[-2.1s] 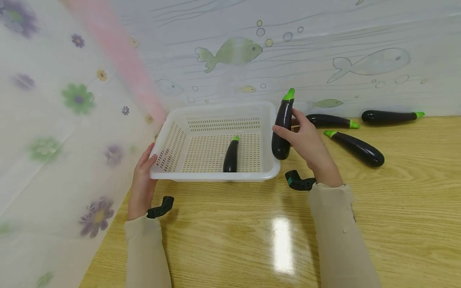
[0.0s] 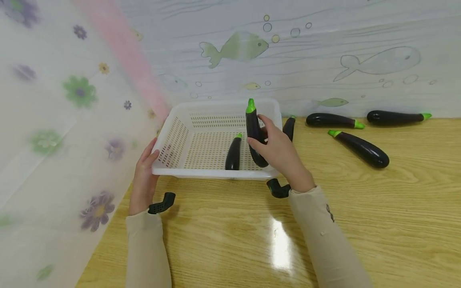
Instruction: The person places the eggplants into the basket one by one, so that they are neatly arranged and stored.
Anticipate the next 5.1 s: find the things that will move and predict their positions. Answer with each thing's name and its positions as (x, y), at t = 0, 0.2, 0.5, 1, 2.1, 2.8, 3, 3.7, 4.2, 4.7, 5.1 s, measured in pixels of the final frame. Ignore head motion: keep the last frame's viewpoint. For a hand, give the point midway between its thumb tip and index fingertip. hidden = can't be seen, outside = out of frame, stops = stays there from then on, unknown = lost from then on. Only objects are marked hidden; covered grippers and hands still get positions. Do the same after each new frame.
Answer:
dark eggplant with green stem: (255, 134) (256, 134) (260, 133) (263, 130) (261, 139) (263, 145) (263, 145) (257, 151) stops
right hand: (251, 127) (251, 124) (255, 119) (258, 117) (249, 134) (252, 142) (254, 142) (256, 141) (257, 141) (260, 142) (265, 134)

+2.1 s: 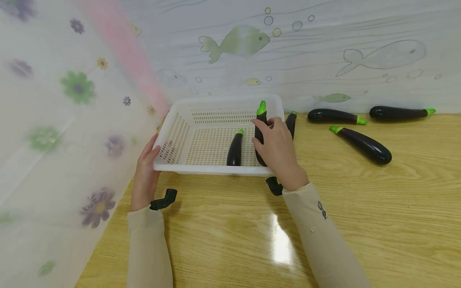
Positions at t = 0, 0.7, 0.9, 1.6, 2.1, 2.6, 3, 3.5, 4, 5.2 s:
dark eggplant with green stem: (261, 134) (263, 141) (264, 141) (258, 147) stops
right hand: (250, 131) (253, 138) (255, 138) (257, 137) (258, 138) (261, 138) (266, 130) (277, 121) (294, 115) (284, 130)

